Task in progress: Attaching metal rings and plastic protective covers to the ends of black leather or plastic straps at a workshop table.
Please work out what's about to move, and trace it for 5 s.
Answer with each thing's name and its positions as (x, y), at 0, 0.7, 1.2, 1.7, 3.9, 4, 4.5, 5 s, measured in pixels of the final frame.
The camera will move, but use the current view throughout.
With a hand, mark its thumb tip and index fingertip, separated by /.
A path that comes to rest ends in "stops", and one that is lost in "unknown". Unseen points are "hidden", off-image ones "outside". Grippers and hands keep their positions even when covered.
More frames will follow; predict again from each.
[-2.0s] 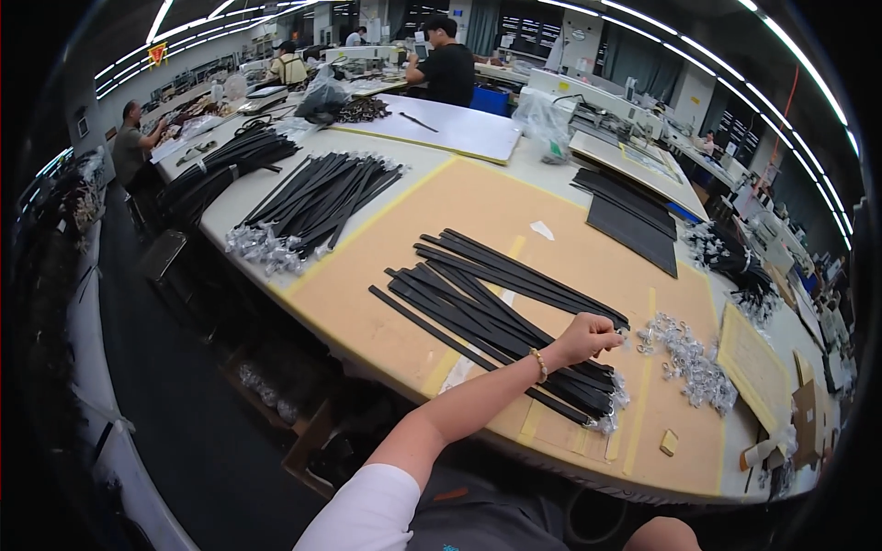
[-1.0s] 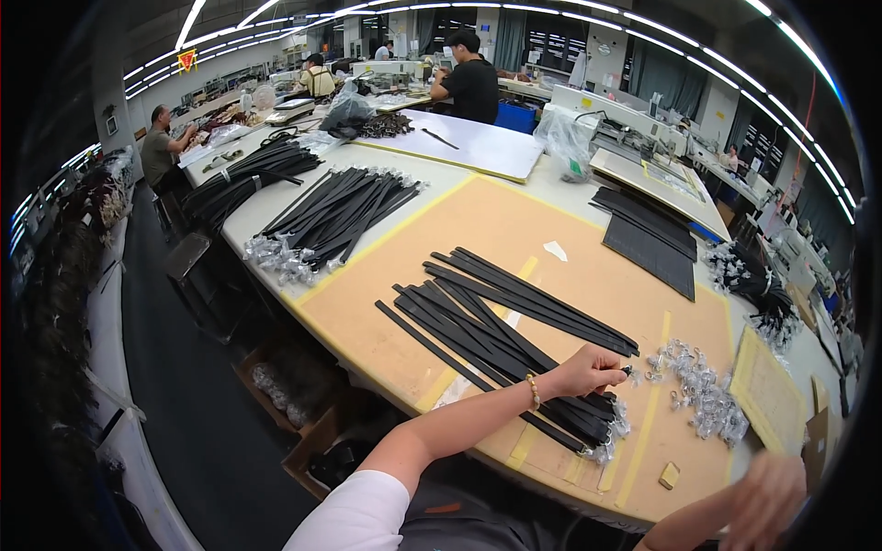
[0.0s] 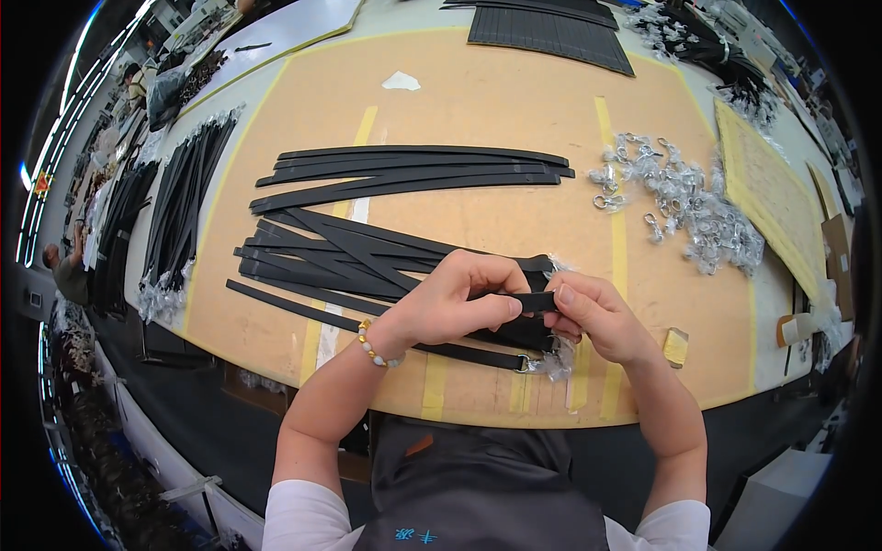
left hand: (518, 310)/(518, 313) (517, 317)/(518, 318) (514, 307)/(516, 310) (521, 312)/(521, 317) (512, 304)/(512, 314) (511, 306)/(510, 313) (519, 321)/(512, 324) (519, 329)/(511, 331)
right hand: (561, 286)/(552, 321) (540, 305)/(541, 324) (542, 301)/(543, 326) (546, 300)/(547, 328) (546, 305)/(551, 331) (546, 305)/(551, 331) (540, 320)/(548, 339) (532, 340)/(551, 350)

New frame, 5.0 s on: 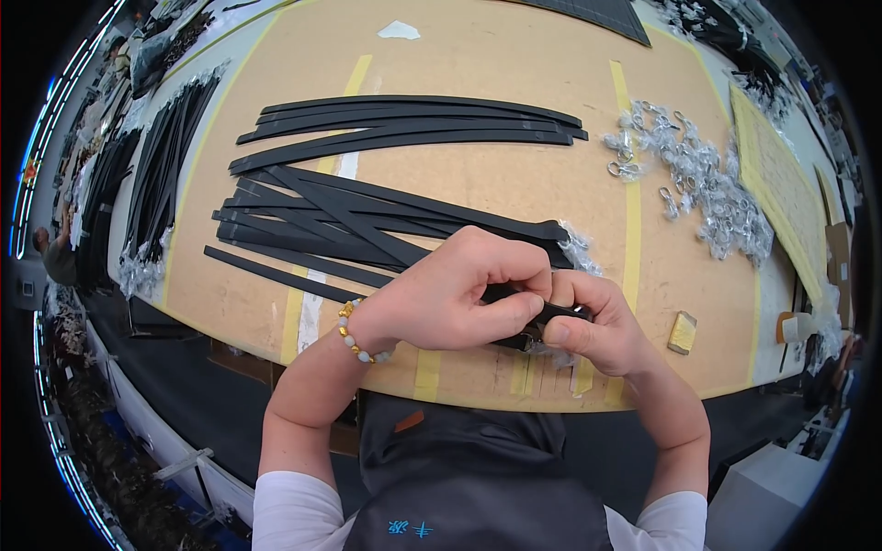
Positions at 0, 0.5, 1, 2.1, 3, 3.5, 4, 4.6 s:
black strap with metal clasp: (394, 248) (388, 245) (450, 273) (633, 323) (628, 323) (628, 324) (634, 321) (634, 314)
small yellow taped block: (682, 331) (682, 331) hidden (657, 331) (650, 317) (643, 324) (640, 343) (646, 333)
left hand: (532, 310)/(522, 311) (521, 290)/(510, 297) (579, 312)/(615, 285) (592, 352)/(622, 323) (595, 350)/(621, 322) (598, 351)/(622, 324) (596, 351)/(622, 324) (595, 344)/(623, 316)
right hand: (546, 323)/(564, 333) (560, 308)/(544, 323) (640, 295)/(649, 311) (660, 330)/(670, 303) (646, 310)/(658, 297) (653, 307)/(656, 309) (654, 312)/(656, 316) (655, 307)/(662, 310)

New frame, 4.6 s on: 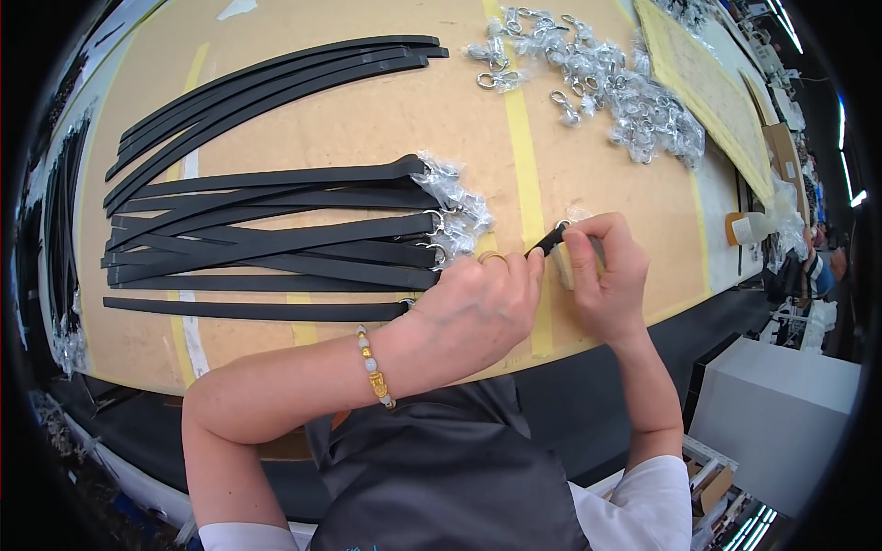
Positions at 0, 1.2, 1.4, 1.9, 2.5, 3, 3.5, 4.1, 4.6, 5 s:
small yellow taped block: (566, 264) (558, 255) (580, 278) (578, 254) (557, 249) (560, 246) (565, 268) (558, 239) (587, 217) (577, 264)
right hand: (569, 231)/(579, 234) (562, 228)/(577, 233) (578, 240)/(591, 246) (567, 235)/(584, 241) (550, 220)/(569, 227) (558, 216)/(574, 225) (563, 238)/(580, 245) (560, 208)/(576, 217) (593, 183)/(605, 196) (568, 235)/(584, 246)

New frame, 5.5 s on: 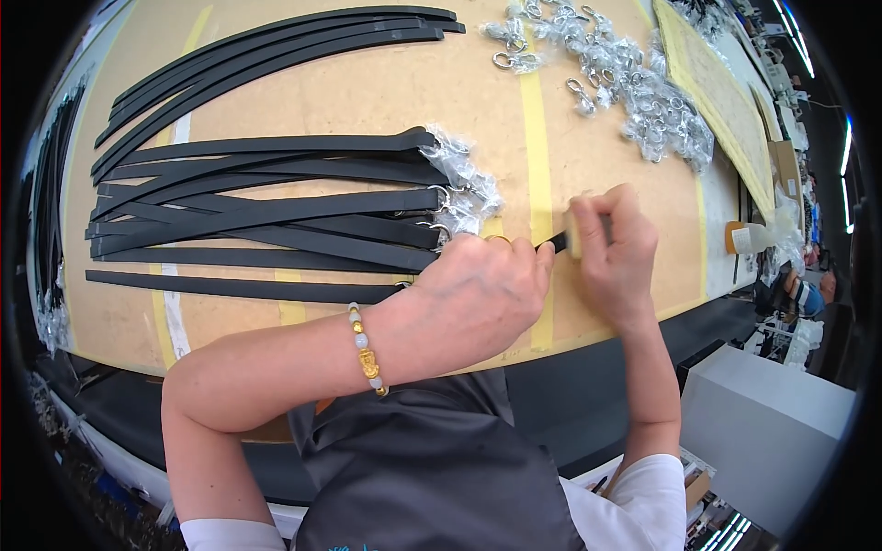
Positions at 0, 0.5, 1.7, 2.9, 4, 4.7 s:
black strap with metal clasp: (555, 242) (547, 246) (555, 247) (555, 250) (278, 330) (211, 276)
small yellow taped block: (576, 231) (567, 263) (577, 275) hidden (639, 261) (639, 261)
left hand: (505, 283)/(534, 246) (508, 283)/(535, 246) (506, 284)/(535, 247) (492, 300)/(539, 249) (238, 332)/(245, 305) (228, 288)/(237, 242)
right hand: (575, 202)/(594, 219) (563, 227)/(583, 238) (578, 233)/(596, 246) (589, 255)/(586, 221) (435, 333)/(483, 326) (420, 242)/(395, 235)

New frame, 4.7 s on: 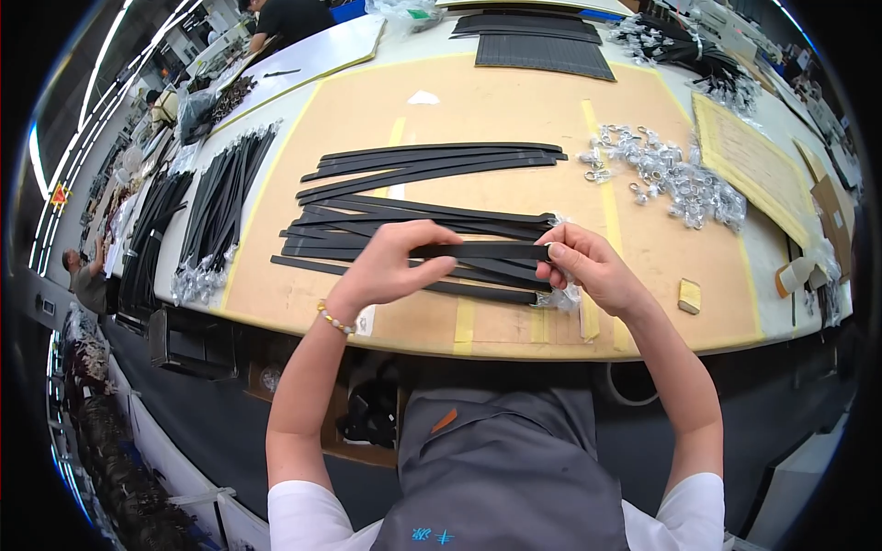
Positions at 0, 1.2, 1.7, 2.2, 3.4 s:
black strap with metal clasp: (441, 251) (430, 237) (430, 236) (427, 240) (419, 248)
left hand: (448, 260)/(456, 242) (516, 241)/(520, 240) (514, 228)/(517, 239) (514, 232)/(517, 240) (530, 243)/(522, 241)
right hand: (551, 244)/(538, 249) (544, 223)/(534, 230) (543, 225)/(534, 232) (543, 224)/(534, 233) (605, 176)/(599, 166)

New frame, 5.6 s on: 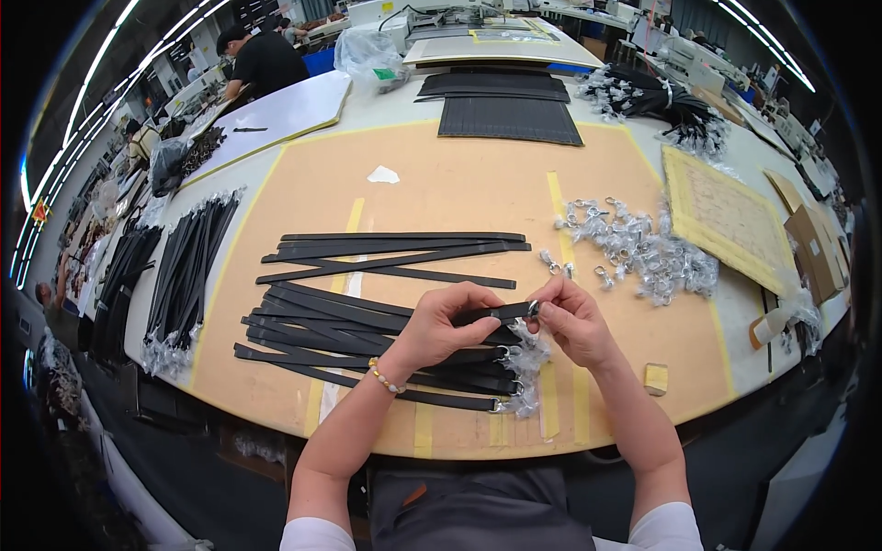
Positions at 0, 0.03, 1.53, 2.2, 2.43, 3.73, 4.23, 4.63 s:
metal clasp with plastic cover: (533, 311) (533, 312) (516, 341) (512, 341) (511, 342) (511, 349) (513, 346) (515, 339)
left hand: (494, 324)/(497, 305) (494, 325)/(497, 307) (506, 354)/(513, 337) (505, 358)/(502, 338) (506, 359)/(502, 339) (481, 350)/(502, 321) (489, 353)/(508, 328) (482, 350)/(502, 327)
right hand: (542, 306)/(540, 301) (542, 307)/(540, 303) (513, 349)/(513, 347) (515, 344)/(520, 347) (515, 346)/(521, 347) (508, 357)/(507, 357) (503, 356)/(497, 359) (515, 349)/(512, 359)

